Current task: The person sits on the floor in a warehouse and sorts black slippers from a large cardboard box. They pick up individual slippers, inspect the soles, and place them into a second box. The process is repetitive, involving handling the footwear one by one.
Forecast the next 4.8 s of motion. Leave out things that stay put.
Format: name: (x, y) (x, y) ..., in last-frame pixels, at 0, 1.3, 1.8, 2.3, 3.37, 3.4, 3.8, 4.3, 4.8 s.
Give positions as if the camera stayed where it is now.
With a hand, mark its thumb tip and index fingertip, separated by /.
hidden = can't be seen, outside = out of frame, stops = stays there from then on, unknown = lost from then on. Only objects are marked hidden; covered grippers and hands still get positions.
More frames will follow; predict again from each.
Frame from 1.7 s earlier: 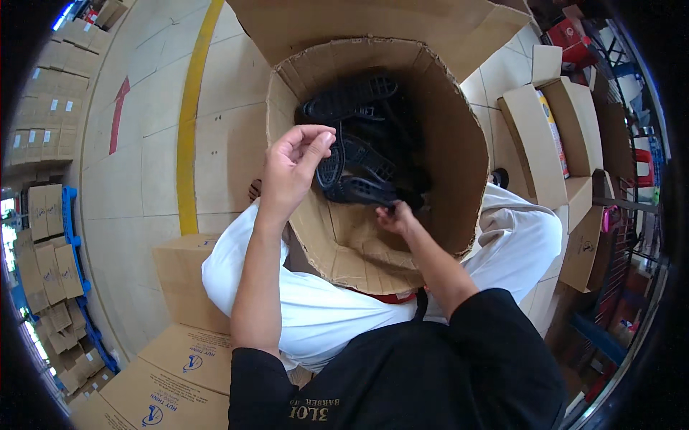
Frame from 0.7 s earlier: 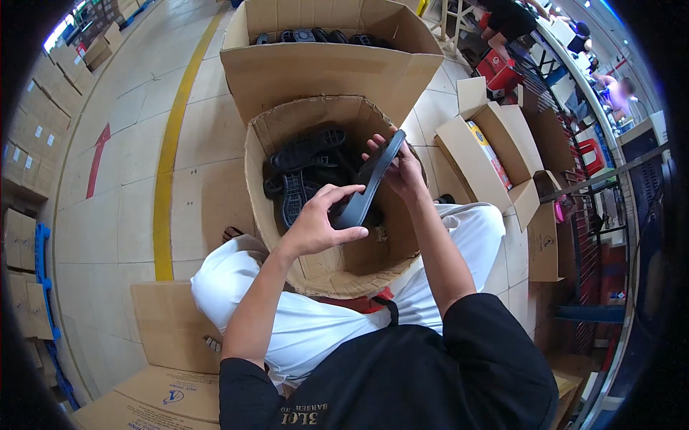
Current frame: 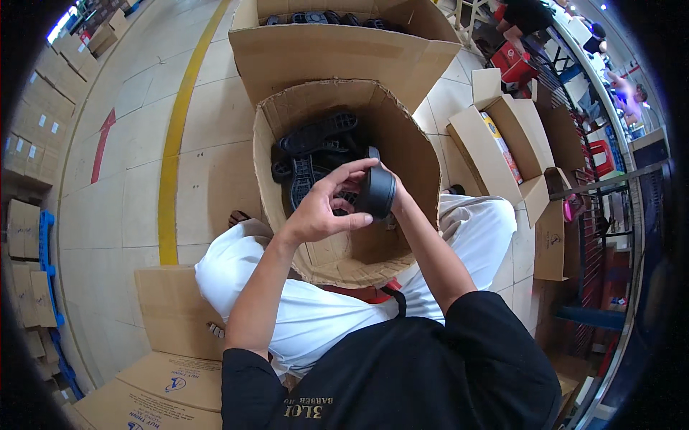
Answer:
black rubber slipper sole: (376, 187) (370, 29) hidden hidden hidden hidden hidden hidden hidden
black rubber slipper sole: (334, 185) (334, 185) (334, 185) (336, 192) (348, 140) (351, 136) (371, 155) (393, 169) (386, 180)
left hand: (370, 224)/(372, 164) (248, 134)/(266, 133) (281, 140)/(289, 141) (268, 135)/(277, 136) (361, 190)/(334, 161) (366, 190)/(340, 157) (364, 205)/(350, 174) (377, 223)/(372, 188) (383, 232)/(379, 171)
right hand: (371, 162)/(358, 160) (454, 34)/(437, 35) (364, 71)/(359, 74) (358, 203)/(359, 206) (371, 191)/(354, 198) (370, 192)/(350, 195) (402, 111)/(409, 91) (415, 116)/(402, 113) (396, 131)/(385, 135)

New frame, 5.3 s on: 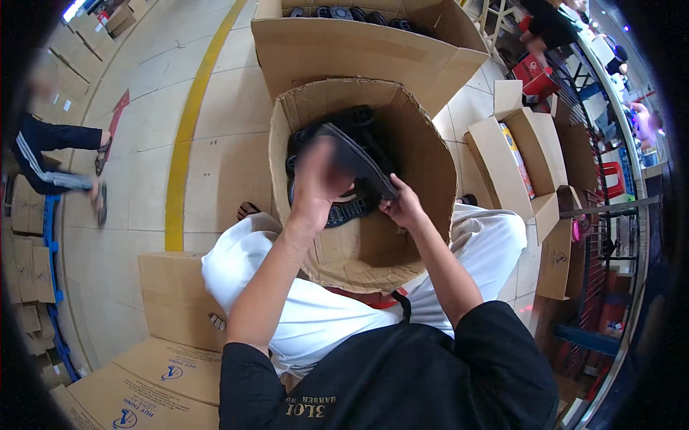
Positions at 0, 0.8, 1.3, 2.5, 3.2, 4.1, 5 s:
black rubber slipper sole: (357, 161) (388, 73) hidden hidden hidden hidden hidden
black rubber slipper sole: hidden (380, 153) (380, 153) (375, 161) (377, 141) (410, 183) (369, 196)
left hand: (320, 146)/(334, 150) (245, 130)/(265, 128) (271, 130)/(284, 130) (332, 155)/(332, 153) (392, 216)/(369, 157) (401, 244)/(399, 173) (306, 138)/(342, 150)
right hand: (393, 175)/(384, 186) (471, 72)/(451, 72) (414, 77)/(398, 79) (383, 173)/(373, 178) (412, 147)/(415, 133) (419, 140)/(411, 131) (413, 160)/(398, 159)

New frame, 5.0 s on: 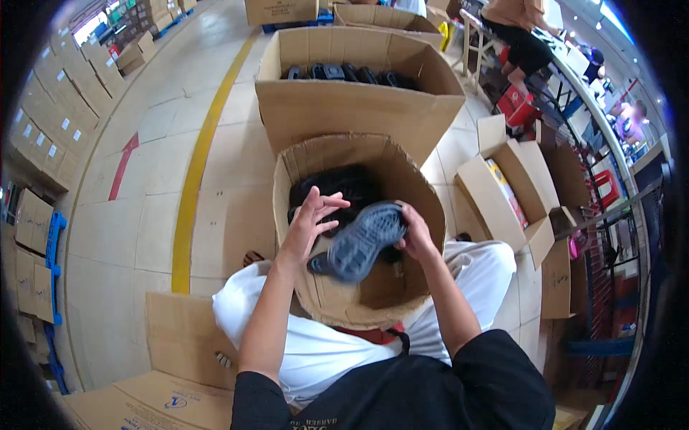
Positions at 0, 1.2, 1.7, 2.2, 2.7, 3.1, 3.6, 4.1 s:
black rubber slipper sole: hidden (378, 239) (370, 240) (369, 243) (350, 249) (364, 219) (379, 211) (399, 238)
left hand: (310, 191)/(341, 200) (307, 191)/(314, 190) (327, 211)/(325, 207) (335, 221)/(333, 218) (351, 223)/(347, 219) (355, 218)/(334, 209) (375, 242)/(374, 235) (391, 270)/(385, 253)
right hand: (406, 207)/(393, 206) (391, 234)/(393, 235) (377, 266)/(382, 242) (377, 253)/(386, 254) (357, 260)/(365, 256) (380, 236)/(365, 222) (417, 176)/(420, 163) (441, 179)/(419, 180)

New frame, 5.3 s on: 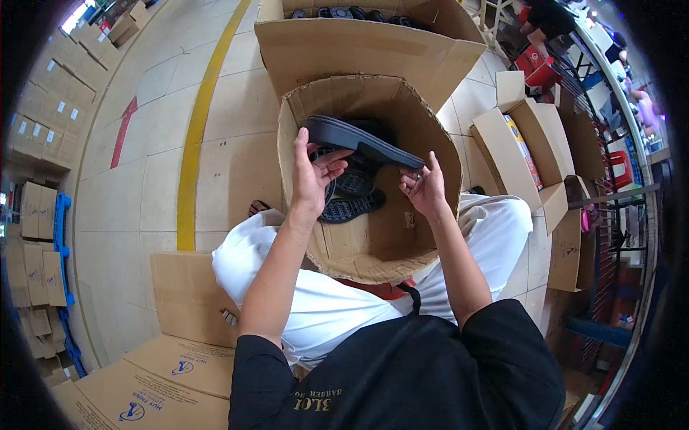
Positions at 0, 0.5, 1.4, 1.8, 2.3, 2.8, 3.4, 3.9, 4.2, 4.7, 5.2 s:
black rubber slipper sole: (361, 143) (375, 229) hidden hidden hidden hidden hidden hidden hidden hidden hidden
black rubber slipper sole: (321, 176) (321, 176) (321, 176) (321, 176) (330, 171) (421, 181) (428, 178) (371, 157) (362, 147) (377, 222) hidden
left hand: (302, 131)/(323, 140) (263, 122)/(285, 122) (280, 126)/(288, 124) (250, 127)/(264, 125) (264, 123)/(275, 122) (388, 171)/(389, 169) (409, 206)/(412, 183) (331, 138)/(344, 146) (304, 128)/(328, 138) (302, 126)/(329, 136) (290, 123)/(303, 125)
right hand: (429, 154)/(410, 162) (406, 175)/(395, 169) (379, 131)/(377, 129) (343, 201)/(346, 203) (338, 186)/(338, 190) (439, 136)/(442, 117) (450, 135)/(437, 131) (418, 171)/(398, 174) (429, 158)/(403, 165) (395, 173)/(386, 169) outside

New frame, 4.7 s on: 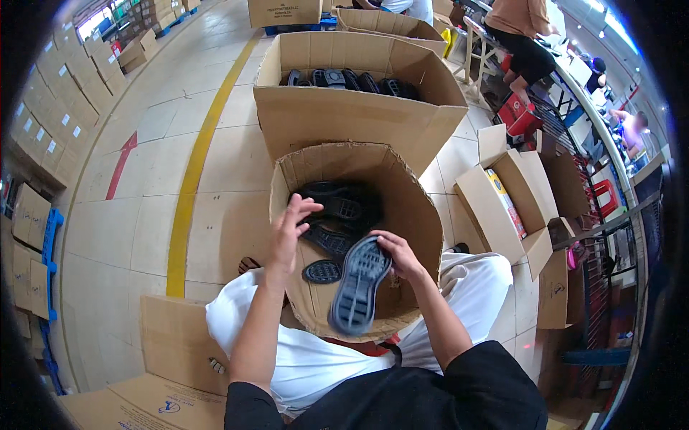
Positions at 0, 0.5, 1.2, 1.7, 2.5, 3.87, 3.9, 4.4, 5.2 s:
black rubber slipper sole: (328, 241) (328, 241) (328, 241) (325, 226) (431, 251) (369, 243) (379, 209) (415, 11) hidden
left hand: (292, 197)/(316, 206) (281, 194)/(293, 194) (275, 196)/(286, 196) (294, 200)/(301, 201) (382, 283)/(392, 241) (259, 189)/(281, 185) (259, 188)/(280, 184) (289, 200)/(300, 204) (269, 208)/(280, 211)
right hand: (379, 238)/(370, 234) (460, 60)/(447, 59) (360, 263)/(365, 267) (344, 254)/(353, 249) (436, 189)/(433, 175) (409, 187)/(403, 185) (425, 164)/(418, 163) (260, 360)/(222, 279) (362, 292)/(363, 276)

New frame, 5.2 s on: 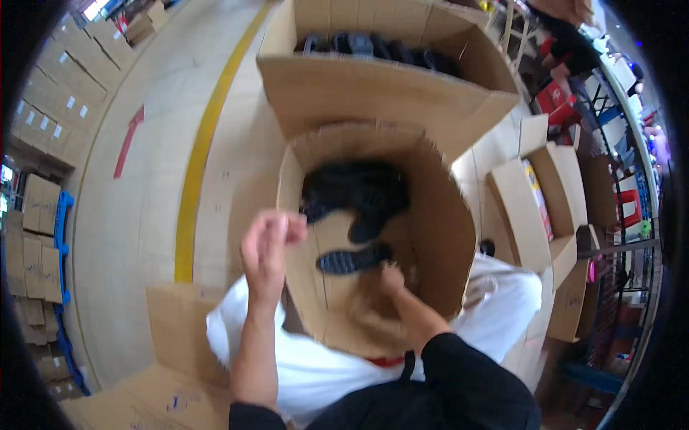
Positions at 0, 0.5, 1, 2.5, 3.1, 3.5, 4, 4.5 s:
black rubber slipper sole: (353, 259) (365, 266) (421, 357) (331, 331) (360, 417) (399, 411) hidden hidden
left hand: (277, 218)/(293, 219) (314, 223)/(316, 223) (383, 271)/(363, 206) (253, 212)/(296, 206) (328, 263)/(342, 213) (236, 204)/(265, 186) (276, 210)/(289, 193) (284, 202)/(292, 193)
right hand: (381, 280)/(385, 262) (375, 289)/(384, 276) (374, 263)/(367, 245) (440, 229)/(418, 227) (460, 206)/(451, 198) (415, 246)/(410, 228) (427, 274)/(555, 50) (357, 234)/(357, 216)

